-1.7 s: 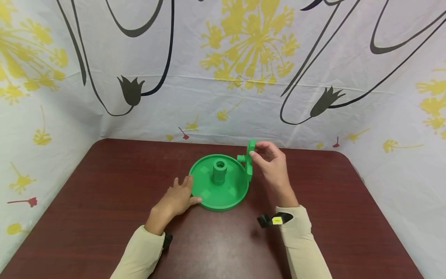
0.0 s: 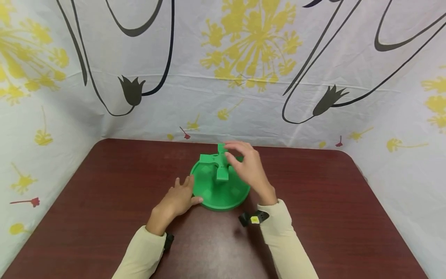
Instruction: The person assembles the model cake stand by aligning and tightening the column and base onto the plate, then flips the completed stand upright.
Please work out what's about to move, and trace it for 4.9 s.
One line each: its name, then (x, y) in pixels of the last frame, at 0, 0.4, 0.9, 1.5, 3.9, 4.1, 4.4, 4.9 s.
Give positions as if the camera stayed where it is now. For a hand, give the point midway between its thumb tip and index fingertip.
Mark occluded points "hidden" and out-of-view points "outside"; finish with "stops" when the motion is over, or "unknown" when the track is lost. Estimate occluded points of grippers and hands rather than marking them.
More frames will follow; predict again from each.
right hand: (228, 151) (244, 155) (242, 158) (242, 160) (243, 155) (243, 156) (243, 160) (242, 162)

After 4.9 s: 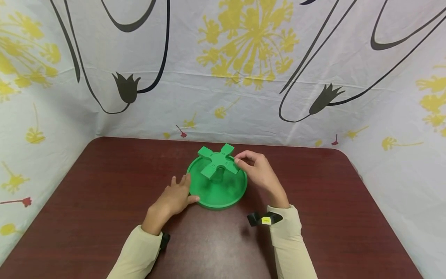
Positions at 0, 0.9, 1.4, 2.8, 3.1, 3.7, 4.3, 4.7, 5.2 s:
right hand: (239, 161) (233, 167) (247, 152) (238, 160) (237, 161) (236, 163) (232, 167) (241, 154) (238, 154)

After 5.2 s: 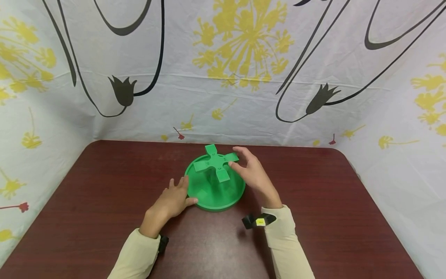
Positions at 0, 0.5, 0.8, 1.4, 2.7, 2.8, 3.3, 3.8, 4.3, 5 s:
right hand: (235, 155) (234, 158) (233, 162) (231, 166) (238, 154) (236, 156) (233, 162) (233, 165) (229, 169) (229, 168)

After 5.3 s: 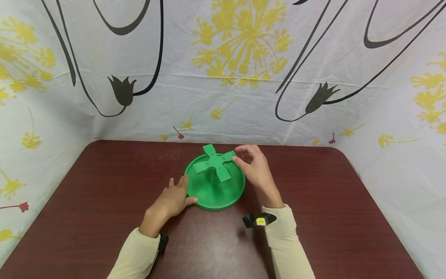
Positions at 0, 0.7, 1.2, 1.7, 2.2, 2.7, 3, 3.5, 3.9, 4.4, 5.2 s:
green cross-shaped base: (216, 161) (216, 162) (216, 161) (216, 162) (216, 160) (216, 162) (216, 162) (216, 160) (215, 160) (222, 149) (222, 134)
round green plate: (215, 183) (215, 183) (215, 183) (215, 183) (215, 183) (215, 183) (215, 183) (214, 181) (214, 181) (219, 176) (220, 168)
short green column: (215, 176) (215, 176) (215, 176) (215, 176) (215, 176) (215, 176) (215, 176) (216, 173) (217, 171) (218, 168) (220, 153)
right hand: (237, 155) (233, 159) (233, 161) (229, 160) (229, 159) (243, 161) (246, 176) (240, 181) (240, 181) (247, 176) (252, 167)

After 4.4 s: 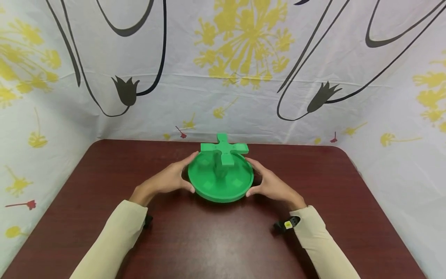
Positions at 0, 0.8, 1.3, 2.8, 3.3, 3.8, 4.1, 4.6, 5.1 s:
green cross-shaped base: (224, 148) (224, 133) (224, 131) (226, 126) (227, 124) hidden hidden hidden hidden
round green plate: (221, 175) (222, 167) (222, 165) (227, 156) (228, 157) (228, 160) (228, 161) (229, 163) hidden
short green column: (221, 167) (223, 152) (223, 149) (226, 136) hidden hidden hidden hidden hidden
left hand: (202, 170) (199, 158) (200, 158) (197, 158) (202, 160) stops
right hand: (249, 175) (254, 166) (253, 169) (259, 160) stops

